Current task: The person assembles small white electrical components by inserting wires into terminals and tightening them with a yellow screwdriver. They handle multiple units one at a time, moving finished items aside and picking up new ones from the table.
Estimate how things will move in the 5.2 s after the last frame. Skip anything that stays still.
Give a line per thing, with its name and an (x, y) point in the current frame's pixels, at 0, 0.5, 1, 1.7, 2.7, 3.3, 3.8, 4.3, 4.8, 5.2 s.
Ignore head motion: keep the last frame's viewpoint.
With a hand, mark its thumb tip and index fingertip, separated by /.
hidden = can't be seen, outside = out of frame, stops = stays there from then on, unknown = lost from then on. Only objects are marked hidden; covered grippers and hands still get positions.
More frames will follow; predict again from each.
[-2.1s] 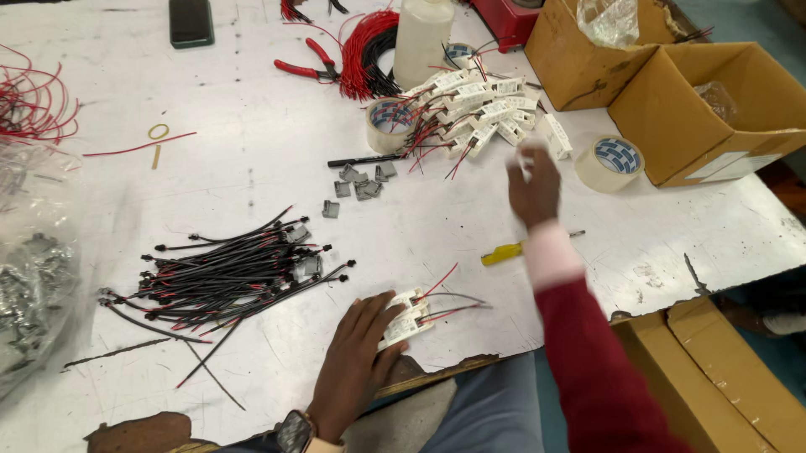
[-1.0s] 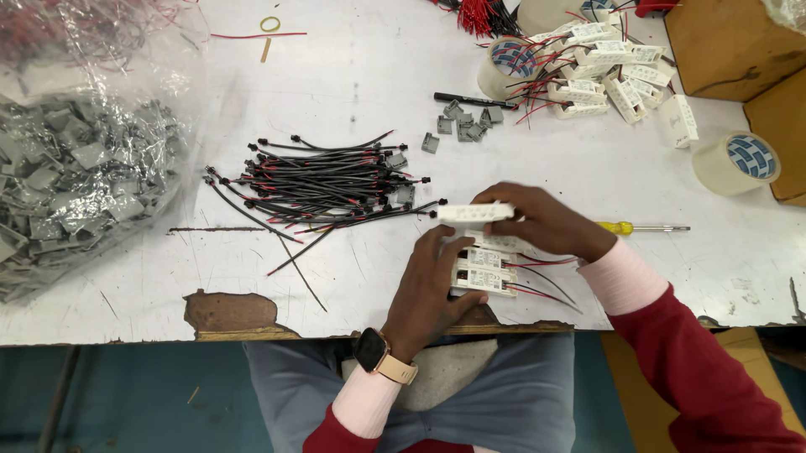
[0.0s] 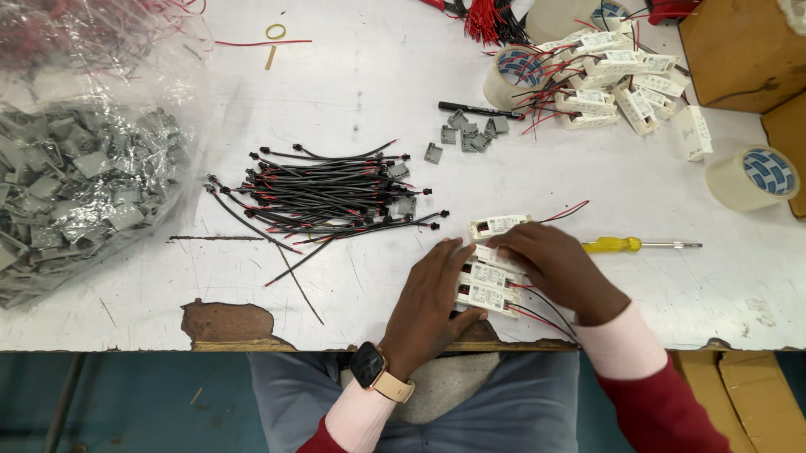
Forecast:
white driver module with leads: (486, 298) (483, 294) (468, 299) (464, 292) (476, 294) stops
white driver module with leads: (489, 276) (483, 272) (465, 276) (456, 270) (463, 272) stops
white driver module with leads: (494, 257) (489, 251) (471, 254) (460, 247) (469, 251) stops
black connector cable: hidden hidden hidden (374, 267) (366, 272) (372, 249) (399, 275) (430, 304) (451, 315) (455, 331)
left hand: (485, 315)/(470, 245) (485, 312)/(465, 243) (339, 260)/(331, 240) (243, 229)/(229, 224) (237, 226)/(215, 208) (312, 280)/(317, 263) (354, 269)/(355, 256) (427, 315)/(429, 301) (446, 322)/(451, 317) (454, 335)/(458, 333)
right hand: (506, 258)/(496, 240) (498, 263)/(494, 241) (479, 286)/(466, 265) (467, 275)/(467, 260) (349, 284)/(350, 244) (339, 286)/(325, 257) (400, 308)/(390, 287) (448, 300)/(440, 293) (479, 309)/(474, 298) (465, 325)/(469, 314)

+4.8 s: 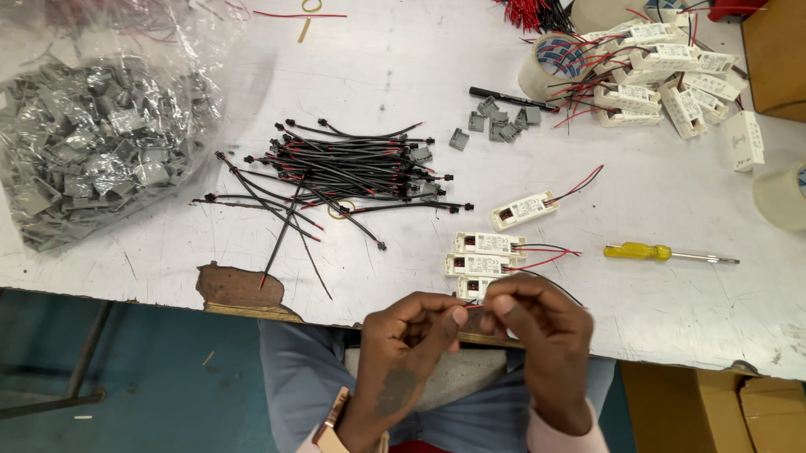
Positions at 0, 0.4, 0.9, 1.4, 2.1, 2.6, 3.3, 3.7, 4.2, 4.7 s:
yellow screwdriver: (667, 254) (667, 254) (667, 254) (667, 254) (710, 240) (650, 249) (583, 261) (568, 260) (568, 255) (574, 255)
black connector cable: (466, 306) (468, 322) (471, 320) (486, 321) (398, 292) (400, 291) (399, 290) (400, 286) (405, 284) (406, 286)
left hand: (460, 312)/(466, 308) (466, 326)/(471, 325) (466, 325)/(468, 329) (484, 325)/(486, 317) (464, 291)/(458, 289) (466, 286)/(459, 284) (467, 289)/(458, 288) (467, 285)/(458, 284) (468, 289)/(461, 289) (467, 284)/(461, 282)
right hand: (495, 303)/(491, 291) (479, 317)/(485, 306) (511, 309)/(502, 304) (523, 314)/(510, 329) (684, 233)/(701, 227) (769, 239)/(657, 278) (621, 235)/(575, 285) (597, 231)/(566, 281) (582, 226)/(559, 276) (580, 222)/(565, 275)

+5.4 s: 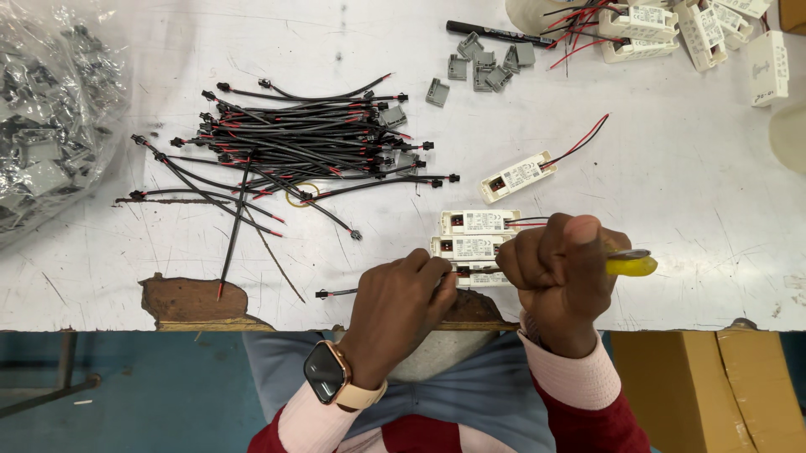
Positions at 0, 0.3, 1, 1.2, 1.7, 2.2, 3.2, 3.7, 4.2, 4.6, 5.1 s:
yellow screwdriver: (592, 267) (590, 269) (590, 272) (589, 272) (570, 279) (597, 291) (459, 334) (413, 318) (450, 327) (491, 318) (487, 318)
black connector cable: (375, 287) (380, 286) (380, 277) (378, 277) (378, 324) (347, 402) stops
black connector cable: hidden hidden hidden hidden hidden hidden (346, 303) (368, 297) (350, 317) (390, 317) (398, 298)
left hand: (452, 278)/(440, 279) (456, 276)/(448, 271) (454, 282)/(449, 276) (453, 281)/(448, 275) (457, 284)/(453, 270) (451, 295)/(461, 280) (361, 386)/(348, 356) (394, 384)/(391, 346) (394, 303)/(399, 285) (419, 326)/(418, 303) (413, 291)/(423, 293)
right hand: (598, 226)/(570, 281) (600, 223)/(574, 281) (586, 227)/(571, 284) (584, 234)/(569, 286) (558, 239)/(557, 287) (596, 250)/(575, 292) (413, 315)/(395, 315) (382, 308)/(377, 298) (415, 318)/(417, 300) (451, 281)/(440, 277) (470, 284)/(451, 286)

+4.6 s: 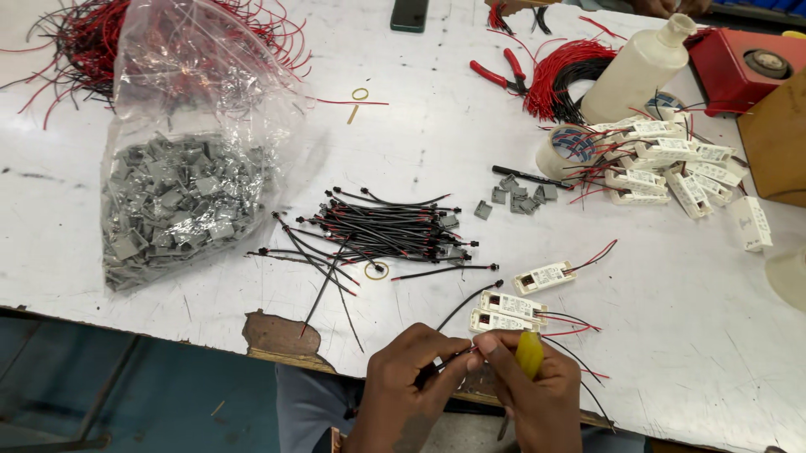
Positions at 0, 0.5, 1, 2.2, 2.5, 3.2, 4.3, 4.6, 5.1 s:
yellow screwdriver: (524, 371) (520, 380) (523, 374) (565, 286) (579, 291) (565, 295) (565, 302) (567, 304) (607, 306)
black connector cable: (443, 361) (454, 352) (466, 348) (410, 317) (410, 310) (412, 292) (426, 290) (433, 292) (437, 305)
left hand: (469, 360)/(469, 344) (461, 346)/(468, 353) (475, 360)/(477, 356) (473, 325)/(470, 321) (469, 327)/(465, 324) (468, 323)/(462, 324) (476, 334)/(469, 325) (476, 330)/(468, 323) (424, 282)/(425, 267)
right hand: (491, 340)/(482, 341) (505, 351)/(489, 354) (498, 355)/(491, 354) (629, 265)/(566, 302) (639, 258)/(582, 313) (609, 266)/(566, 316) (614, 275)/(567, 322) (618, 278)/(566, 323) (672, 291)/(602, 329)

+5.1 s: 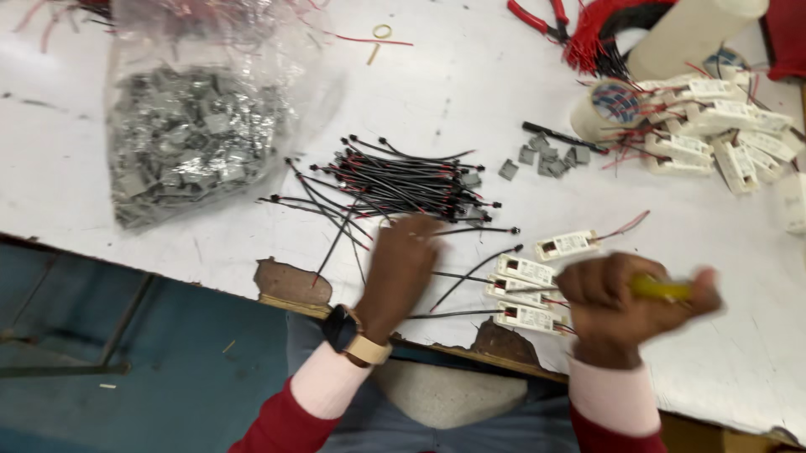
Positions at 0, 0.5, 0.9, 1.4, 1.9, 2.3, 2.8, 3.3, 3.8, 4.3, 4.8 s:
yellow screwdriver: (636, 288) (595, 332) (520, 330) (551, 345) (594, 352) (584, 347) (681, 279) (603, 239) stops
black connector cable: hidden (349, 209) (465, 273) (528, 337) (528, 313) (519, 311) (450, 265) (445, 262) (448, 256) (449, 245) (452, 239)
left hand: (438, 244)/(440, 228) (359, 192)/(355, 190) (424, 227)/(433, 231) (499, 328)/(507, 308) (507, 323)/(508, 309) (510, 324)/(508, 311) (490, 265)/(489, 256) (496, 266)/(493, 264) (496, 264)/(489, 263) stops
right hand: (717, 279)/(626, 311) (635, 302)/(578, 343) (475, 308)/(471, 314) (510, 330)/(505, 323) (556, 314)/(544, 310) (542, 321)/(534, 327) outside/(670, 307) (658, 206)/(607, 256) (648, 205)/(604, 254) (655, 207)/(604, 254) (647, 213)/(599, 258)

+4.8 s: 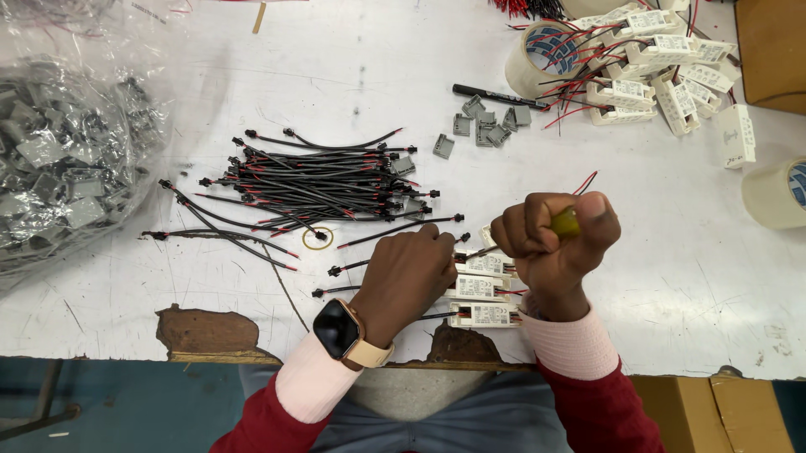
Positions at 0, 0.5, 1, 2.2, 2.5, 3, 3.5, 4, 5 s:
yellow screwdriver: (554, 226) (552, 227) (549, 230) (590, 228) (569, 237) (591, 344) (534, 359) (522, 357) (529, 377)
white driver module with leads: (484, 315) (484, 315) (484, 315) (484, 315) (492, 313) (493, 284) stops
white driver module with leads: (476, 288) (476, 288) (476, 288) (476, 288) (483, 286) (476, 262) stops
white driver module with leads: (484, 264) (484, 264) (484, 264) (484, 264) (488, 264) (490, 250) (495, 242) stops
white driver module with leads: (491, 235) (491, 235) (491, 235) (491, 235) (513, 232) (531, 301) (487, 320) (477, 316) (483, 304)
black connector cable: (384, 259) (394, 262) (394, 261) (380, 314) (450, 329) stops
black connector cable: (457, 240) (457, 240) (457, 240) (457, 240) (451, 242) (442, 246) (433, 249) (427, 246) (397, 319)
left hand: (451, 261)/(437, 264) (451, 263)/(444, 260) (451, 262)/(445, 257) (451, 263)/(448, 256) (484, 328)/(483, 275) (454, 262)/(460, 238) (425, 256)/(413, 256) (415, 253)/(406, 259) (382, 329)/(391, 320)
right hand: (603, 197)/(554, 246) (599, 196)/(554, 245) (599, 203)/(554, 250) (639, 198)/(580, 240) (548, 235)/(526, 202) (560, 329)/(560, 310) (524, 351)/(513, 323) (511, 349)/(507, 316) (487, 358)/(476, 354)

